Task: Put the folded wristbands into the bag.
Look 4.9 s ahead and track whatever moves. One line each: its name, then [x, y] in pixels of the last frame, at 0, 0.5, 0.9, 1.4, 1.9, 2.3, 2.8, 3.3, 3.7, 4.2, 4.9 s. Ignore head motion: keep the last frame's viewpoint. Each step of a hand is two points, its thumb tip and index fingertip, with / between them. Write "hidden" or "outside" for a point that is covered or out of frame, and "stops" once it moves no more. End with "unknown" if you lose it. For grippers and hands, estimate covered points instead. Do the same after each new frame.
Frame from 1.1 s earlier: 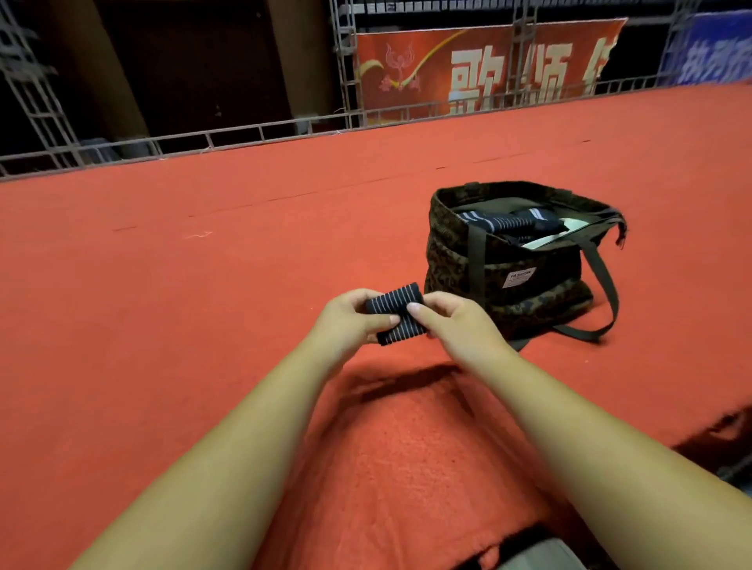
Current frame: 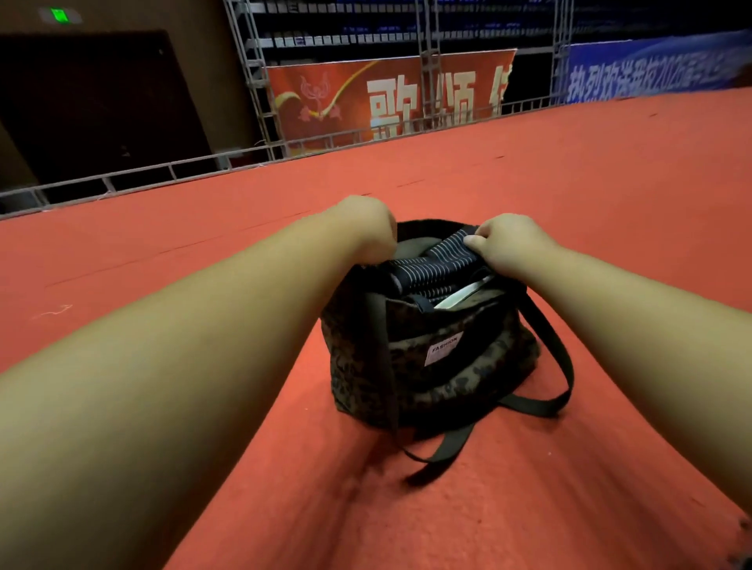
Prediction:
black wristband with white stripes: [431, 264] [446, 286] hidden hidden hidden hidden hidden hidden hidden hidden hidden
leopard-print tote bag: [432, 335] [432, 335] [434, 343] [434, 324] [379, 350] [166, 494] outside outside outside outside outside
left hand: [380, 245]/[387, 252] [413, 289]/[382, 265] [316, 292]/[313, 296] [308, 255]/[301, 268] [222, 234]/[191, 228] outside outside [245, 387]/[266, 369] [397, 387]/[401, 351] [409, 339]/[418, 331] [370, 342]/[368, 357]
right hand: [465, 240]/[475, 252] [455, 255]/[481, 264] [524, 294]/[530, 287] [529, 198]/[519, 221] [511, 154]/[508, 181] [388, 173]/[408, 207] [321, 301]/[326, 336] [398, 412]/[376, 435] [433, 347]/[391, 327] [441, 344]/[404, 322] [409, 348]/[385, 296]

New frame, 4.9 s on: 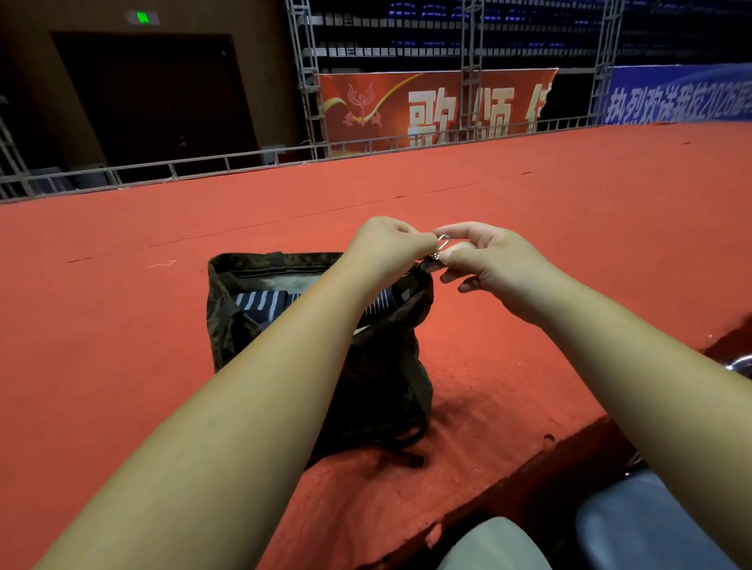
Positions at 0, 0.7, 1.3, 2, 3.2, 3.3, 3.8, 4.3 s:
leopard-print tote bag: [323, 353] [327, 355] [334, 357] [325, 361] [333, 335] [343, 323] [541, 321] outside
left hand: [431, 248]/[427, 261] [386, 265]/[374, 265] [330, 273]/[327, 272] [228, 272]/[228, 275] [279, 239]/[278, 238] [288, 224]/[286, 223] [502, 204]/[485, 213] outside
right hand: [445, 258]/[436, 237] [466, 273]/[442, 256] [493, 296]/[470, 303] [377, 311]/[365, 277] [389, 243]/[380, 240] [404, 218]/[395, 217] [618, 186]/[613, 173] outside

